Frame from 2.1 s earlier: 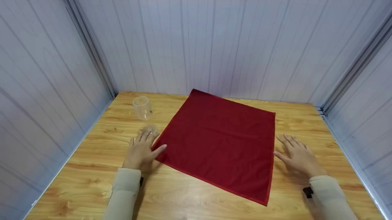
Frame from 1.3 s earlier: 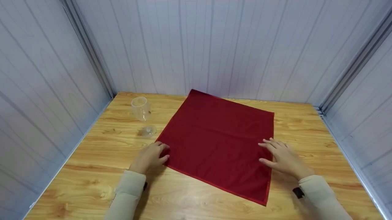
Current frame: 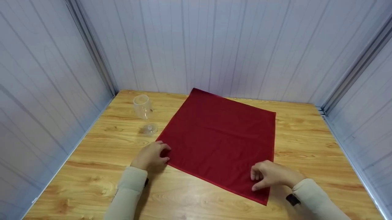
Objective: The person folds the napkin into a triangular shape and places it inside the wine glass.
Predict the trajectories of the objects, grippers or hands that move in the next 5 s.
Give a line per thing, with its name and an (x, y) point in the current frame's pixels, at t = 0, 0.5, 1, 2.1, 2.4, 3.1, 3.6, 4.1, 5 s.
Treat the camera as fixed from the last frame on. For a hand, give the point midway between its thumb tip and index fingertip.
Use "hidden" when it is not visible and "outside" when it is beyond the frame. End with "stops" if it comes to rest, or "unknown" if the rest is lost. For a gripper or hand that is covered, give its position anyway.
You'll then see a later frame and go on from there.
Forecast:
left hand: (167, 154) (167, 154) (167, 154) (167, 154) (167, 154) (167, 154) (167, 154) (167, 154) (173, 147)
right hand: (251, 184) (252, 184) (253, 176) (250, 154) (245, 148) (237, 135) (237, 132) (237, 132) (239, 135)

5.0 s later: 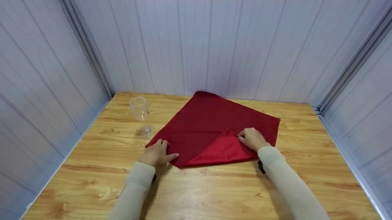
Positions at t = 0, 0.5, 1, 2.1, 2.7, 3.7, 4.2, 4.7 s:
red cloth napkin: (216, 134) (217, 135) (219, 137) (224, 140) (224, 139) (224, 137) (225, 138) (226, 140)
left hand: (170, 149) (171, 145) (171, 143) (174, 141) (174, 144) (174, 144) (174, 146) (174, 148)
right hand: (236, 136) (239, 140) (240, 144) (247, 151) (238, 141) (233, 132) (234, 134) (235, 137)

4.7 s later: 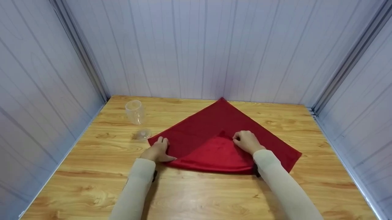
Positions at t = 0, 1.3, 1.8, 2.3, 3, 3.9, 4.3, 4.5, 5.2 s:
red cloth napkin: (222, 142) (225, 149) (225, 150) (226, 154) (226, 153) (226, 153) (226, 150) stops
left hand: (171, 152) (170, 158) (170, 159) (169, 161) (163, 154) (163, 153) stops
right hand: (232, 139) (236, 147) (236, 149) (236, 152) (236, 152) (235, 138) (234, 130) stops

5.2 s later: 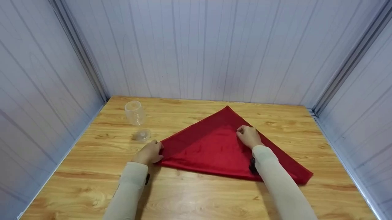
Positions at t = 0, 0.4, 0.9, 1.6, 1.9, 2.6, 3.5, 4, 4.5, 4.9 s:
red cloth napkin: (227, 150) (227, 150) (227, 151) (227, 155) (228, 158) stops
left hand: (160, 153) (160, 153) (160, 155) (159, 159) (159, 161) (159, 162) (160, 159) (158, 158) (157, 160) (156, 161)
right hand: (235, 130) (235, 134) (235, 135) (236, 140) (237, 142) (239, 144) (244, 128) (241, 129) (242, 134) (242, 136)

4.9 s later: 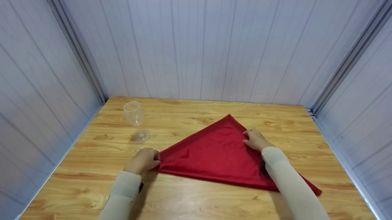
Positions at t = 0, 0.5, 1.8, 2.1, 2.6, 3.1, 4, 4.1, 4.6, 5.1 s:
left hand: (156, 162) (155, 164) (153, 163) (154, 162) (155, 158) (158, 153) (157, 154) (157, 154) (170, 153) (204, 172)
right hand: (241, 136) (241, 139) (244, 136) (244, 135) (245, 130) (244, 128) (251, 135) (251, 135) (250, 132) (245, 134)

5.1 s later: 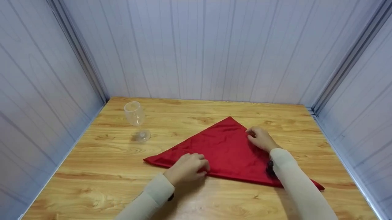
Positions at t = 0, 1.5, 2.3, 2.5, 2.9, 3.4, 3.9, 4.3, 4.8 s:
red cloth napkin: (229, 157) (229, 155) (229, 142) (229, 140) (229, 138) (228, 136) (231, 133) stops
left hand: (205, 171) (218, 173) (212, 157) (212, 153) (210, 150) (208, 146) (204, 140) (202, 138) (201, 138)

